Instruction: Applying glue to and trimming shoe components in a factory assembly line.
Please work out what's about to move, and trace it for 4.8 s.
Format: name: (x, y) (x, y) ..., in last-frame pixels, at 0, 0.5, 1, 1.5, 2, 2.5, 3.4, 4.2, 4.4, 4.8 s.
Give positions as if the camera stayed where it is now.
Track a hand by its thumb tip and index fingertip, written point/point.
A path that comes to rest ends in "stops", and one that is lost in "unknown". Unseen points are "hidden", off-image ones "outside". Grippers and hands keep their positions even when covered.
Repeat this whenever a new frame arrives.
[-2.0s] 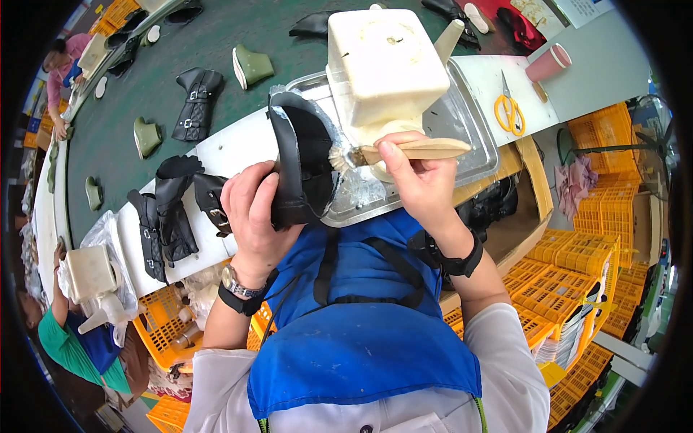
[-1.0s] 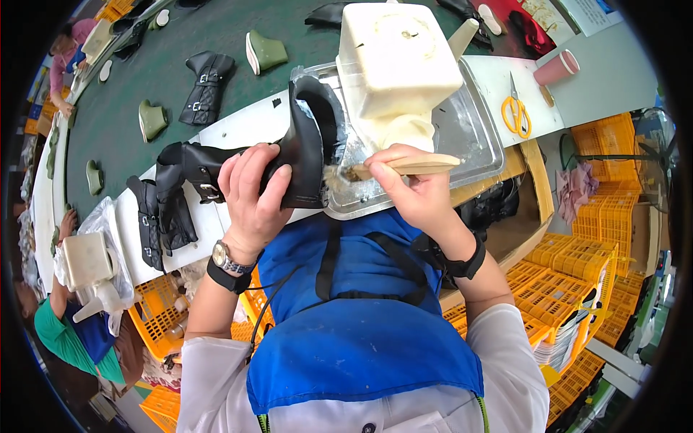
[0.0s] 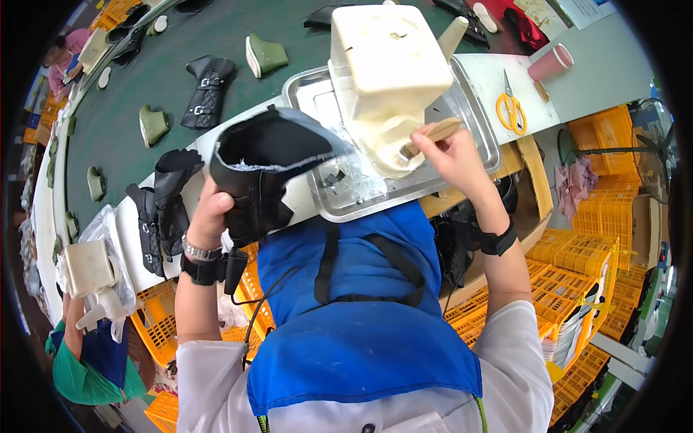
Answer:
wooden glue brush: (430, 137) (461, 115) (361, 159) (372, 172) (364, 172) (391, 142) (482, 135) (485, 150) (482, 156) (440, 139)
black buckled boot upper: (263, 168) (308, 209) (325, 218) (319, 216) (324, 227) (314, 220) (205, 163) (121, 128) (136, 137) (138, 139)
left hand: (226, 198)/(252, 153) (243, 182)/(313, 181) (272, 188)/(330, 202) (264, 195)/(320, 195) (267, 206)/(329, 204) (248, 200)/(326, 196) (160, 182)/(209, 142) (135, 138)/(114, 139) (143, 150)/(126, 148) (123, 137)/(114, 117)
right hand: (421, 134)/(419, 134) (453, 106)/(440, 116) (343, 166)/(347, 159) (365, 181)/(370, 176) (341, 180)/(337, 170) (376, 154)/(366, 140) (489, 131)/(475, 121) (500, 149)/(490, 139) (494, 156)/(484, 144) (438, 138)/(425, 125)

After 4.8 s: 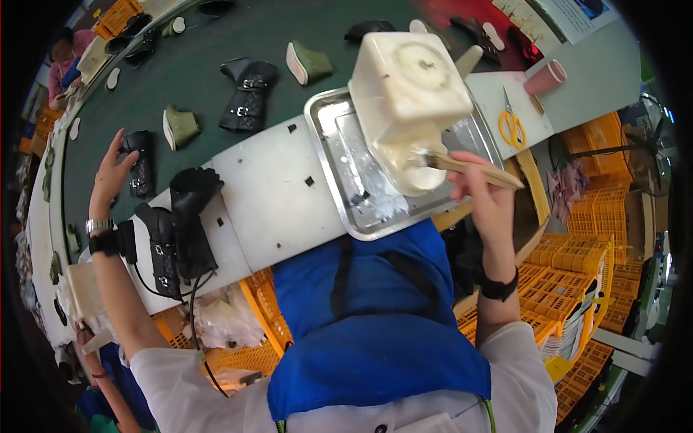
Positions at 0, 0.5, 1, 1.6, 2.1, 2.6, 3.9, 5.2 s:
wooden glue brush: (468, 168) (406, 195) (451, 189) (462, 185) (480, 172) (466, 164) (489, 155) (476, 148)
black buckled boot upper: (193, 220) (193, 220) (221, 220) (249, 212) (304, 217) (251, 160) (371, 214) (375, 201)
left hand: (131, 155)/(120, 132) (209, 220)/(173, 187) (227, 233)/(201, 203) (257, 232)/(226, 190) (302, 246)/(273, 211) (264, 167)/(234, 141) (355, 241)/(347, 192) (351, 226)/(328, 185)
right hand: (468, 167)/(454, 154) (400, 198)/(399, 194) (448, 186)/(439, 184) (465, 183)/(452, 176) (481, 167)/(471, 161) (460, 161)/(456, 159) (487, 147)/(477, 143) (464, 145)/(456, 144)

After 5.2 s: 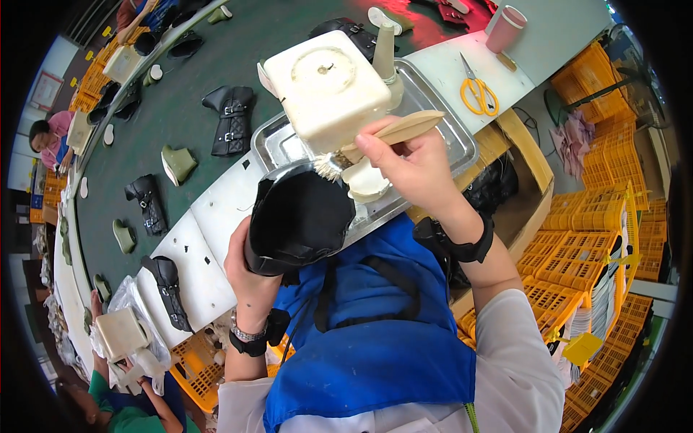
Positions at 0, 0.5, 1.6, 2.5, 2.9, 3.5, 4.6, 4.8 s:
wooden glue brush: (381, 139) (378, 148) (343, 195) (346, 194) (407, 129) (292, 200) (300, 192) (294, 180)
black buckled boot upper: (301, 220) (292, 210) (256, 214) (256, 226) (245, 216) (280, 261) (293, 266) (294, 264)
left hand: (289, 247)/(255, 216) (280, 235)/(244, 217) (242, 230)/(216, 218) (247, 234)/(229, 221) (249, 247)/(222, 206) (264, 247)/(282, 221) (269, 290)/(283, 243) (277, 289)/(280, 246)
right hand: (362, 141)/(358, 142) (360, 149)/(358, 151) (322, 207)/(323, 206) (329, 198)/(330, 197) (404, 120)/(396, 122) (275, 220)/(272, 213) (299, 210)/(305, 202) (282, 202)/(288, 198)

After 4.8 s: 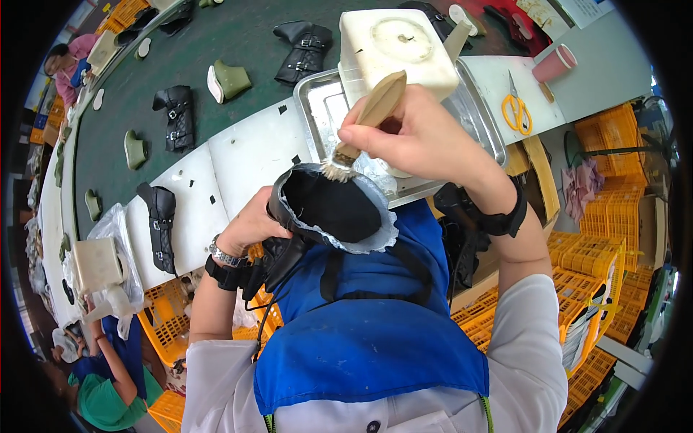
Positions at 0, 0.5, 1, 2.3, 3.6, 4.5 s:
wooden glue brush: (366, 122) (375, 131) (371, 137) (473, 143) (500, 151) (414, 125)
black buckled boot upper: (323, 216) (323, 213) (323, 215) (148, 181) (116, 154) (138, 173)
left hand: (301, 237)/(308, 196) (301, 241)/(302, 195) (297, 242)/(299, 197) (157, 194)/(187, 182) (143, 179)/(133, 168) (301, 276)/(306, 249)
right hand: (348, 140)/(351, 140) (362, 142)/(384, 150) (347, 151)/(345, 149) (469, 140)/(464, 138) (489, 144)/(485, 144) (409, 147)/(412, 141)

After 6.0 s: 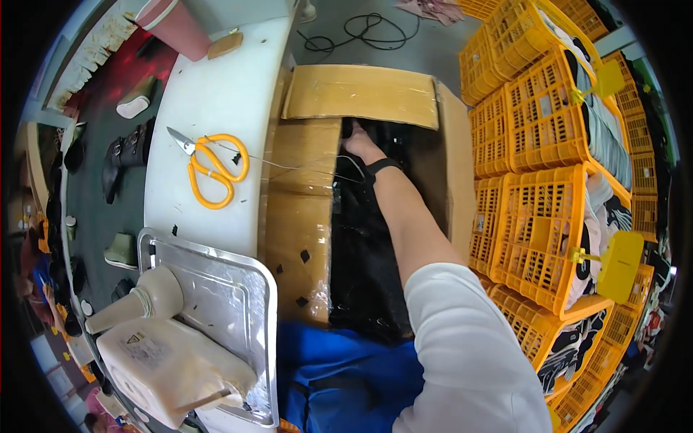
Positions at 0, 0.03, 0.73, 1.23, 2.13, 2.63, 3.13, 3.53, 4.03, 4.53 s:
bunch of black boot uppers: hidden hidden (365, 165) (423, 212) outside outside outside stops
black quilted boot upper: hidden hidden hidden (400, 283) (400, 283) (400, 283) (400, 283) (400, 283) (401, 272) (407, 245)
left hand: (247, 418)/(250, 407) (246, 416)/(249, 405) (251, 425)/(253, 414) (272, 432)/(272, 422) outside/(286, 429) outside outside outside outside/(291, 429) outside/(276, 418)
right hand: (342, 140)/(362, 119) (340, 135)/(361, 114) (347, 147)/(365, 134) (442, 201)/(451, 185) outside outside (292, 382)/(274, 367) (407, 199)/(401, 194) (383, 218)/(379, 209) (390, 190)/(394, 178)

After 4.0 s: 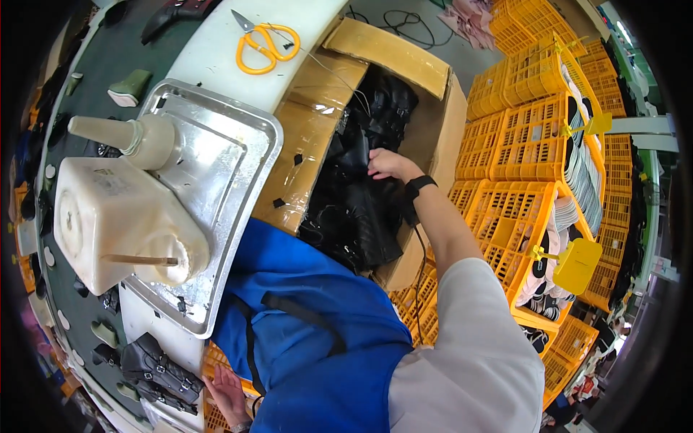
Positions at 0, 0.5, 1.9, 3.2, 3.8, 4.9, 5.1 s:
large cardboard box: (368, 157) (368, 157) (368, 157) (355, 153) (365, 160) (342, 181) (345, 181)
black quilted boot upper: (371, 216) (386, 188) (389, 161) (389, 161) (389, 161) hidden hidden
left hand: (201, 376)/(216, 366) (189, 366)/(204, 349) (190, 361)/(204, 347) (243, 358)/(238, 344) (283, 277)/(274, 233) (290, 257)/(269, 221) (292, 257)/(271, 221)
right hand: (367, 167)/(364, 160) (382, 141)/(389, 134) (382, 270)/(353, 239) (273, 179)/(265, 164) (297, 211)/(288, 179) (358, 169)/(346, 166) (413, 122)/(408, 109)

